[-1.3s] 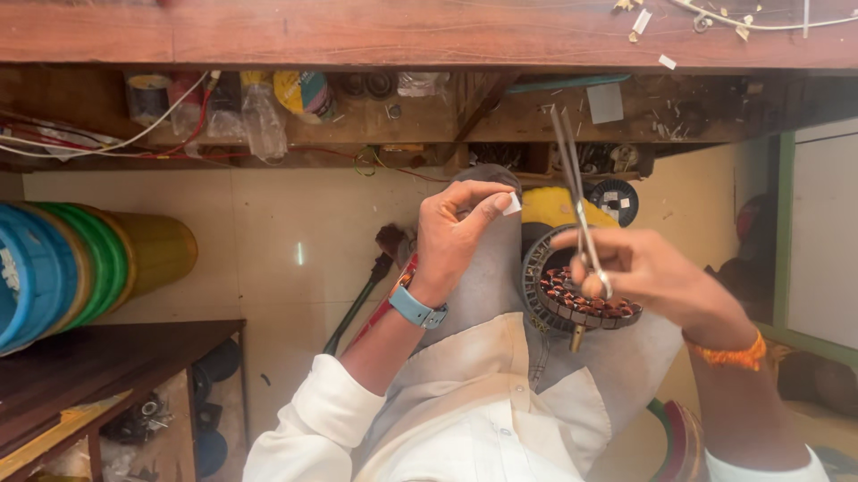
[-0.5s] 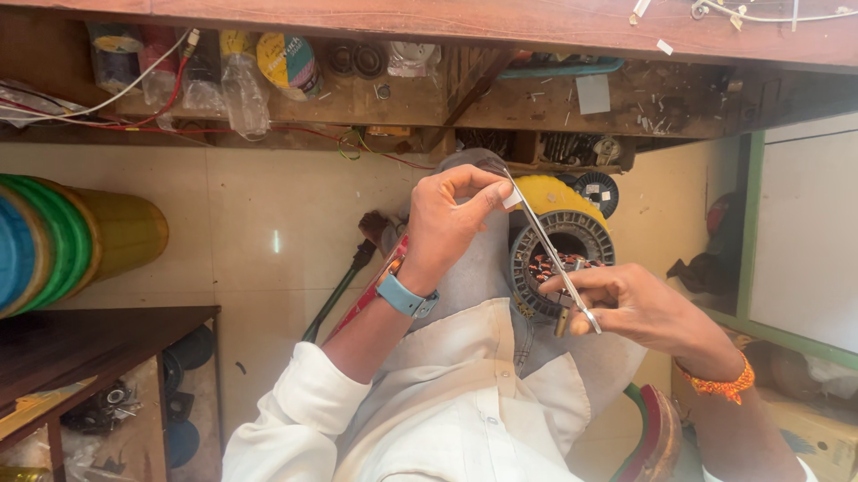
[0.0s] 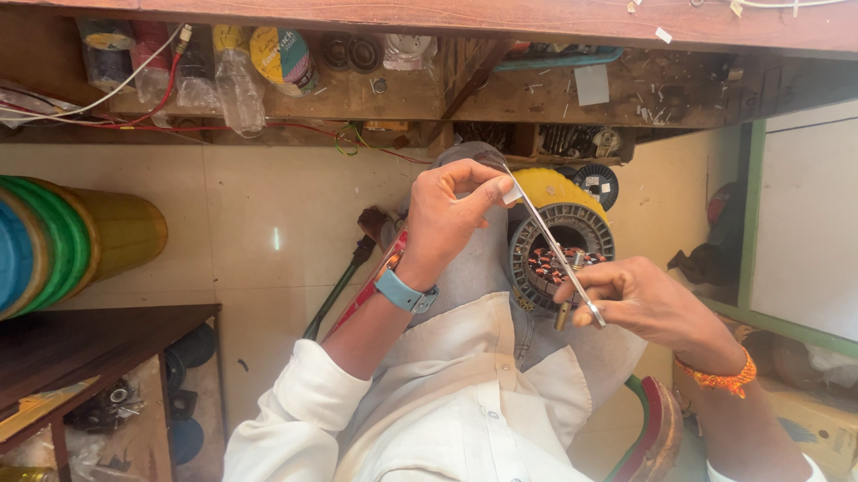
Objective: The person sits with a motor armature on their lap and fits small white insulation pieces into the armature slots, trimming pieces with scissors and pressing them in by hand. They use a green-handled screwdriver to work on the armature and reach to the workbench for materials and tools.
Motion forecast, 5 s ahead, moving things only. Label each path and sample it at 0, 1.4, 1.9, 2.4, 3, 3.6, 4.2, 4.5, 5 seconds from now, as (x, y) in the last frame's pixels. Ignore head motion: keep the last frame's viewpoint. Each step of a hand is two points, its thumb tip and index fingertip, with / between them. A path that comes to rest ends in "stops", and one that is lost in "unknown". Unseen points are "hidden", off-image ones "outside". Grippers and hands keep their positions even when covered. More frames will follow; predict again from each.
metal scissors: (554, 246) hidden hidden hidden hidden hidden outside stops
small white insulation piece: (512, 193) (493, 176) (519, 294) (531, 354) (535, 338) (540, 325) (568, 320) (574, 304) (577, 301)
left hand: (504, 180)/(508, 182) (486, 182)/(489, 176) (505, 303)/(502, 299) (524, 356)/(523, 349) (532, 337)/(528, 335) (542, 328)/(550, 322) (567, 330)/(576, 319) (581, 313)/(589, 306) (586, 305)/(582, 304)

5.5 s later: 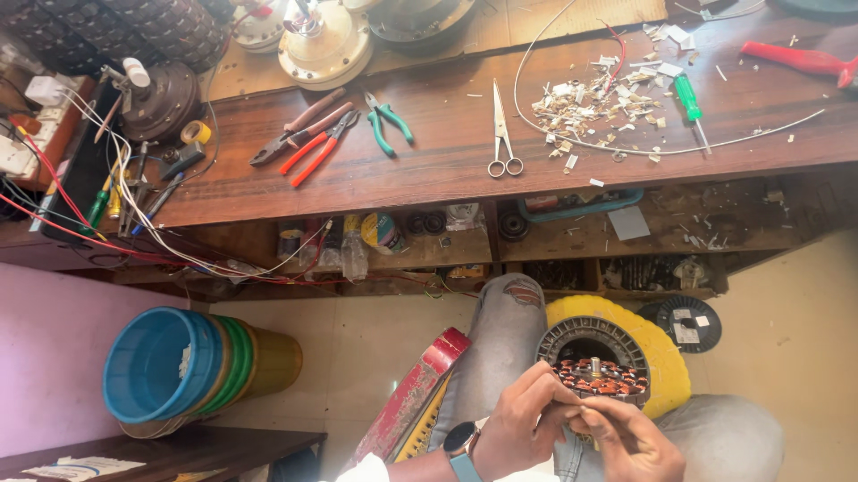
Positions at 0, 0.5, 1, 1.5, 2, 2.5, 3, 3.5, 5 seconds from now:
small white insulation piece: (579, 406) (579, 389) (611, 428) (646, 471) (614, 394) (607, 387) (629, 391) (628, 366) (638, 370)
copper-wound motor armature: (599, 382) (599, 382) (599, 382) (599, 382) (606, 366) (606, 360) (608, 359) (611, 364) (610, 367)
left hand: (568, 408)/(570, 400) (571, 394)/(574, 385) (556, 436)/(563, 426) (597, 457)/(624, 410) (609, 380)/(628, 311) (609, 371)/(619, 340) (619, 368)/(626, 342) (619, 372)/(629, 345) (625, 378)/(633, 354)
right hand: (590, 413)/(590, 400) (577, 399)/(584, 389) (578, 445)/(574, 446) (654, 477)/(657, 467) (620, 391)/(628, 395) (609, 384)/(618, 388) (639, 386)/(646, 387) (637, 366)/(642, 363) (650, 378)/(651, 370)

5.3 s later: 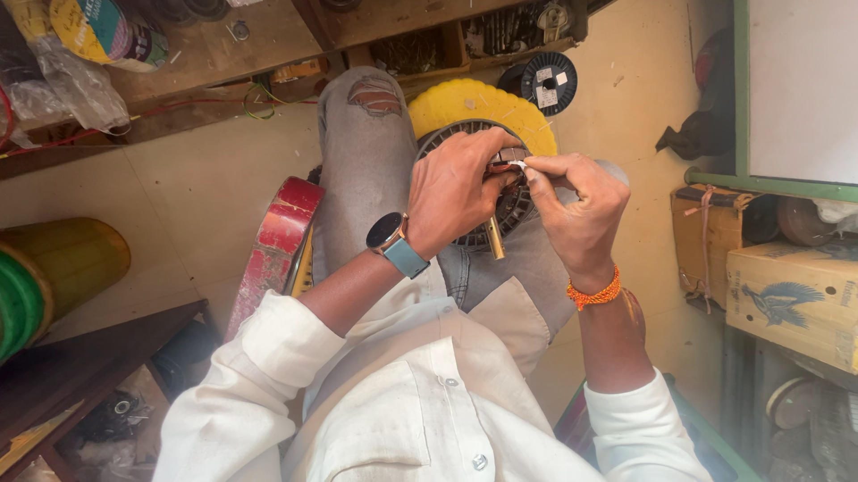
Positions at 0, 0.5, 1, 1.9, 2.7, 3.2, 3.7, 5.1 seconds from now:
small white insulation piece: (517, 165) (523, 165) (523, 167) (519, 182) (519, 183) (526, 182) (527, 173) (534, 168)
left hand: (504, 177)/(514, 148) (510, 179)/(518, 144) (512, 177)/(519, 145) (510, 187)/(515, 156) (507, 193)/(508, 163) (515, 196)/(503, 174) (493, 194)/(502, 170) (514, 184)/(516, 155)
right hand: (531, 170)/(534, 160) (530, 169)/(540, 163) (531, 172)/(537, 168) (530, 189)/(532, 179) (526, 195)/(528, 186) (538, 193)/(534, 185) (535, 188)/(528, 177) (543, 179)/(544, 170)

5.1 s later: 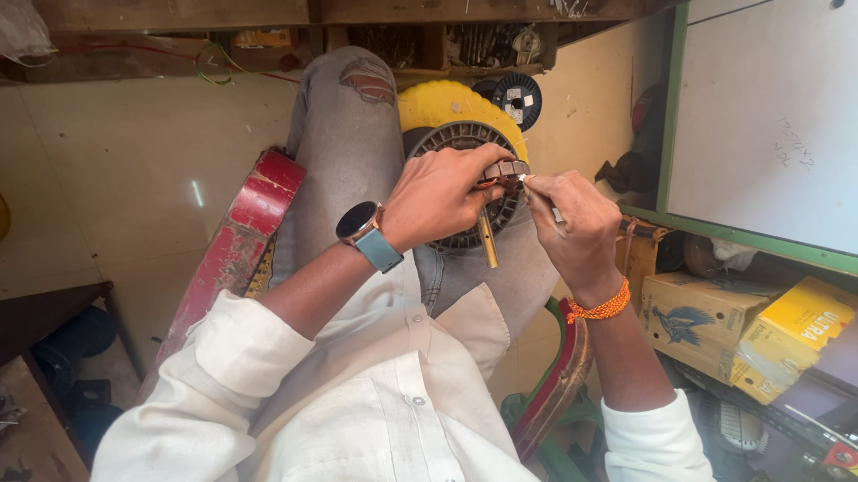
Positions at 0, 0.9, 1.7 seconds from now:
small white insulation piece: (523, 178) (515, 216) (364, 83)
copper-wound motor armature: (484, 181) (480, 210) (480, 210)
left hand: (501, 191)/(505, 163) (515, 230)/(527, 205) (346, 75)/(360, 69)
right hand: (529, 189)/(534, 181) (521, 223)/(564, 177) outside

